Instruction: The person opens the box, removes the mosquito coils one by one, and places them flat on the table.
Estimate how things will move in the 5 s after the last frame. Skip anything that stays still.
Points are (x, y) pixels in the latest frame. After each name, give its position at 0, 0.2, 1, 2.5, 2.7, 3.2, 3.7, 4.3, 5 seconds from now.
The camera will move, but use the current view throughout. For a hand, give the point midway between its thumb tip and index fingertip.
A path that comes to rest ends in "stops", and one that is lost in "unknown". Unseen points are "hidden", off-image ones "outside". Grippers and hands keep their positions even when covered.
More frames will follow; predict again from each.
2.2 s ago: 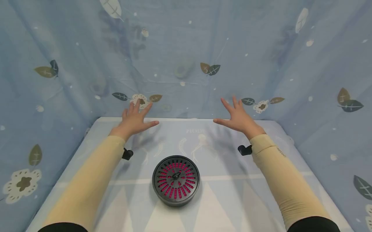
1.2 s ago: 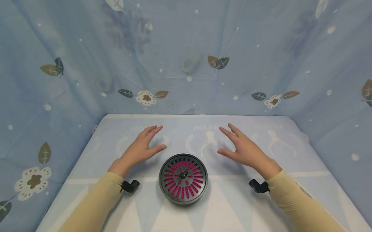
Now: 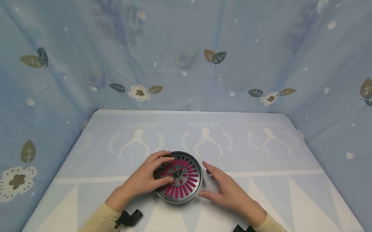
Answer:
black slotted round lid: (178, 177) (178, 177) (179, 175) (137, 140) (136, 140) (135, 141) stops
left hand: (171, 170) (174, 173) (176, 176) (132, 138) (131, 138) (130, 136) (128, 139) (146, 164) (155, 175)

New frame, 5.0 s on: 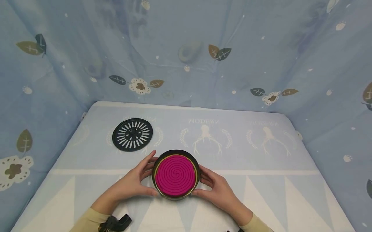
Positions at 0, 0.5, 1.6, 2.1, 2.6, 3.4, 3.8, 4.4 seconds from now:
right hand: (194, 179) (194, 179) (182, 157) (180, 160) (181, 161) (183, 156) (188, 157) (190, 165)

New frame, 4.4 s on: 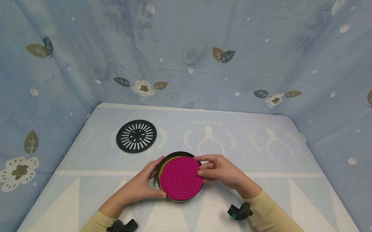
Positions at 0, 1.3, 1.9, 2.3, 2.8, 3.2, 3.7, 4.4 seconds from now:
magenta spiral mosquito coil: (183, 178) (193, 159) (205, 143) (208, 138) (212, 132) (212, 129) (213, 127) (212, 126)
right hand: (194, 167) (206, 152) (216, 139) (219, 135) (222, 129) (222, 126) stops

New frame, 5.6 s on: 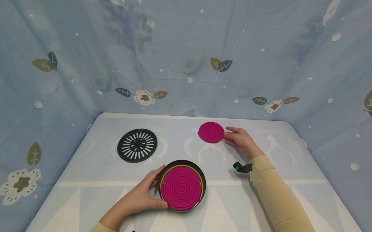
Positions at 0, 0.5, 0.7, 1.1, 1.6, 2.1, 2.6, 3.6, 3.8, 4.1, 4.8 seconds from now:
right hand: (224, 131) (224, 132) (225, 131) (225, 134) (218, 141) (211, 148) (203, 155) (189, 169) (189, 169) (190, 167) (192, 165)

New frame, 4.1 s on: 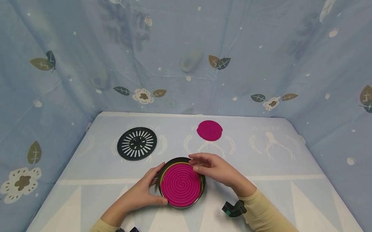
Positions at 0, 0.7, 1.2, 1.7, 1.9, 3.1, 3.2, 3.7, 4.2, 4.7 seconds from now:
magenta spiral mosquito coil: (181, 184) (182, 185) (182, 184) (183, 184) (183, 184) (186, 178) (187, 176) (192, 171) (196, 166) (204, 157)
right hand: (190, 164) (191, 162) (193, 164) (195, 169) (194, 171) (196, 169) (197, 168) (202, 163) (206, 160) (214, 152)

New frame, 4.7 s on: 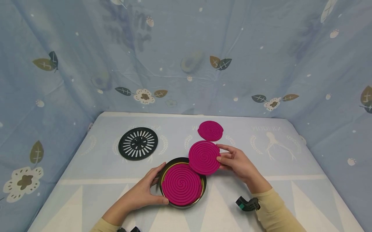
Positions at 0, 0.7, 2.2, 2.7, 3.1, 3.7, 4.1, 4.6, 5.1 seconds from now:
magenta spiral mosquito coil: (205, 157) (217, 147) (233, 134) (237, 132) stops
right hand: (215, 153) (227, 144) (244, 133) (248, 132) (249, 132) (248, 131) (249, 131) (251, 132) (253, 133)

